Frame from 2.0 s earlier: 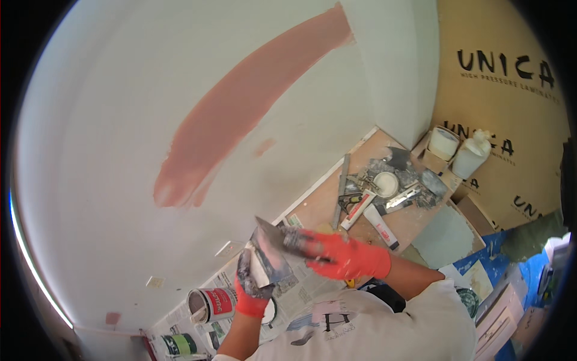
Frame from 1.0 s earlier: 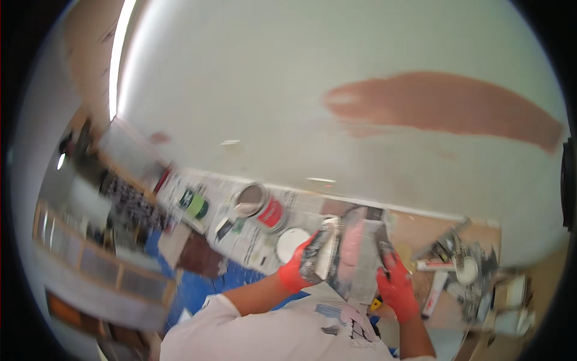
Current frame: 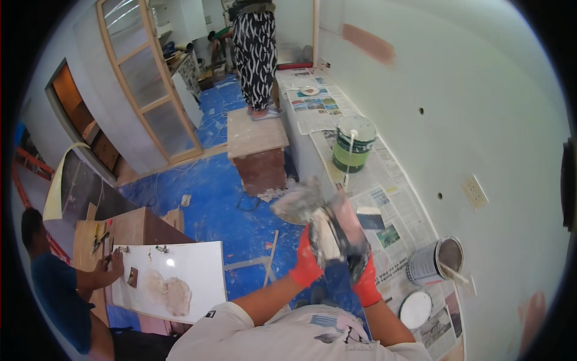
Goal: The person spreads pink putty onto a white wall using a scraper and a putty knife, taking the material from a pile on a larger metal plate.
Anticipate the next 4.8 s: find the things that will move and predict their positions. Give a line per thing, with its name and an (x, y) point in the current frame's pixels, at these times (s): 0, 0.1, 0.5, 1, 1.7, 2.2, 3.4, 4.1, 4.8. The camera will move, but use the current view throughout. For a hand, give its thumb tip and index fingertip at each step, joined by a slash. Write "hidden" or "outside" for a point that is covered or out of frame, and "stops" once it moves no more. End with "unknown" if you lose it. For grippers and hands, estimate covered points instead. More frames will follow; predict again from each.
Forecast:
wide putty knife with blue handle: (300, 208) (287, 190) (294, 148) (283, 117) (296, 97) (322, 72) (340, 32) (351, 34) (386, 51)
rectangular metal scraper with white grip: (338, 227) (327, 207) (363, 148) (353, 99) (309, 81) (369, 105) (405, 192) (403, 194) (412, 211)
left hand: (308, 245)/(317, 221) (317, 223)/(309, 203) (302, 168)/(295, 155) (269, 125)/(274, 129) (280, 94)/(287, 104) (305, 78)/(315, 79) (341, 34)/(343, 34) (354, 36)/(355, 35) (394, 57)/(389, 56)
right hand: (362, 250)/(356, 242) (346, 243)/(348, 231) (349, 170)/(353, 163) (356, 105)/(367, 96) (313, 95)/(309, 84) (369, 112)/(366, 101) (390, 205)/(410, 199) (390, 208)/(407, 204) (400, 225)/(417, 223)

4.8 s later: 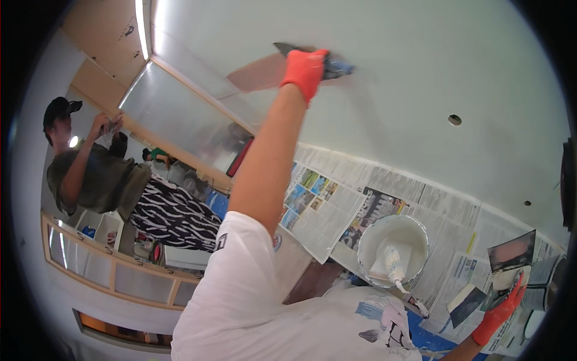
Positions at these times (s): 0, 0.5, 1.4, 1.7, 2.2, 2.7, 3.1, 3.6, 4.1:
wide putty knife with blue handle: (307, 58) (237, 115) (238, 87) (254, 80) (303, 73) (368, 73) (231, 113) (226, 84) (249, 76)
rectangular metal scraper with white grip: (511, 257) (509, 276) (498, 281) (507, 272) (520, 268) (518, 257) (509, 276) (496, 283) (509, 276)
left hand: (327, 54)/(318, 58) (241, 114)/(239, 109) (245, 88)/(244, 82) (261, 82)/(260, 75) (318, 72)/(300, 60) (393, 86)/(352, 62) (237, 114)/(227, 106) (231, 84)/(230, 78) (256, 79)/(254, 68)
right hand: (505, 290)/(522, 274) (503, 307)/(518, 293) (487, 317)/(505, 300) (499, 307)/(515, 291) (516, 296)/(530, 282) (511, 288)/(529, 273) (501, 308)/(518, 293) (483, 319)/(504, 301) (500, 313)/(517, 296)

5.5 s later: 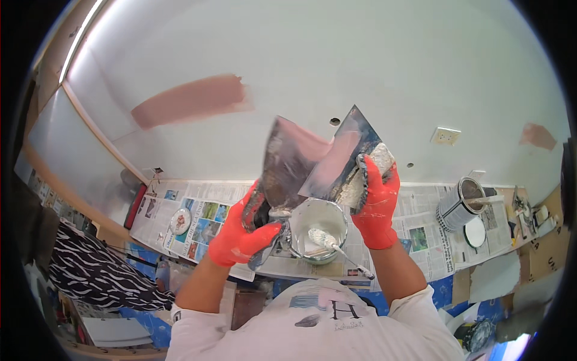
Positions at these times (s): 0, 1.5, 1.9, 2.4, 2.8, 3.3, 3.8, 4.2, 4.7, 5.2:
wide putty knife with blue handle: (285, 173) (148, 146) (140, 132) (137, 138) (136, 126) (148, 117) (176, 109) (203, 103) (266, 99) (320, 128)
rectangular metal scraper with white grip: (350, 162) (295, 154) (310, 162) (309, 160) (317, 168) (327, 174) (353, 186) (369, 191) (385, 191) (382, 153)
left hand: (277, 230)/(269, 178) (150, 158)/(143, 149) (145, 134)/(140, 129) (139, 136)/(135, 131) (139, 125)/(133, 122) (158, 117)/(150, 112) (188, 112)/(176, 107) (224, 105)/(200, 101) (297, 101)/(265, 96) (328, 161)/(316, 136)
right hand: (355, 172)/(367, 153) (303, 165)/(295, 151) (320, 171)/(317, 158) (320, 169)/(319, 157) (327, 176)/(326, 165) (339, 182)/(340, 171) (365, 194)/(365, 182) (383, 199)/(382, 187) (399, 201)/(397, 190) (402, 156)/(390, 148)

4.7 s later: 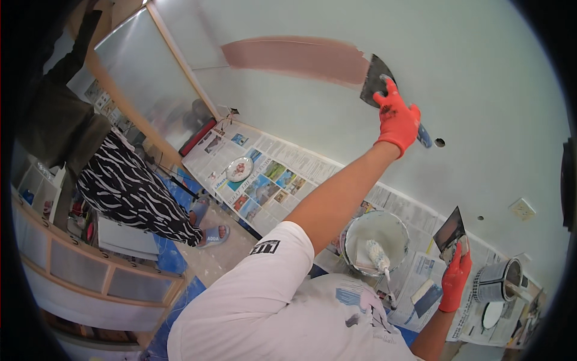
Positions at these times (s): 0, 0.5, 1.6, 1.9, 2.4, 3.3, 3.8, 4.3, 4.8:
wide putty knife with blue handle: (383, 88) (436, 151) (271, 88) (252, 100) (237, 164) (231, 49) (239, 50) (258, 49) (275, 51)
rectangular metal scraper with white grip: (451, 235) (472, 203) (232, 157) (232, 167) (242, 160) (263, 196) (260, 196) stops
left hand: (415, 107)/(383, 85) (430, 190)/(427, 156) (234, 167)/(235, 157) (225, 175)/(228, 166) (234, 170)/(243, 157) (262, 201)/(263, 198) (259, 201)/(261, 197) stops
right hand: (457, 251)/(461, 239) (487, 217)/(481, 202) (268, 108)/(273, 109) (252, 121)/(256, 117) (268, 176)/(228, 167) (244, 57)/(236, 56) (253, 55)/(244, 56) (268, 56)/(264, 56) (284, 60)/(280, 58)

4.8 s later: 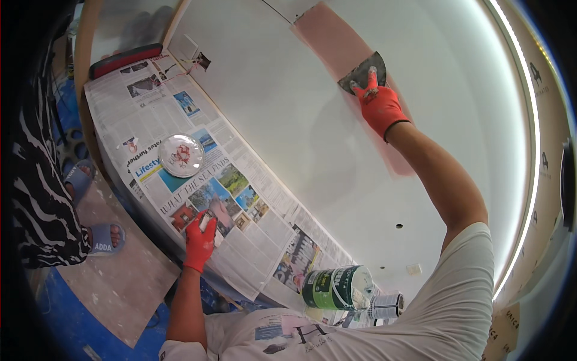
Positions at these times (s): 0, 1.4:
wide putty knife with blue handle: (365, 77) (410, 158)
rectangular metal scraper with white grip: (215, 219) (204, 214)
left hand: (213, 220)/(212, 217) (201, 218)/(194, 209)
right hand: (369, 98)/(356, 83) (414, 184)/(403, 164)

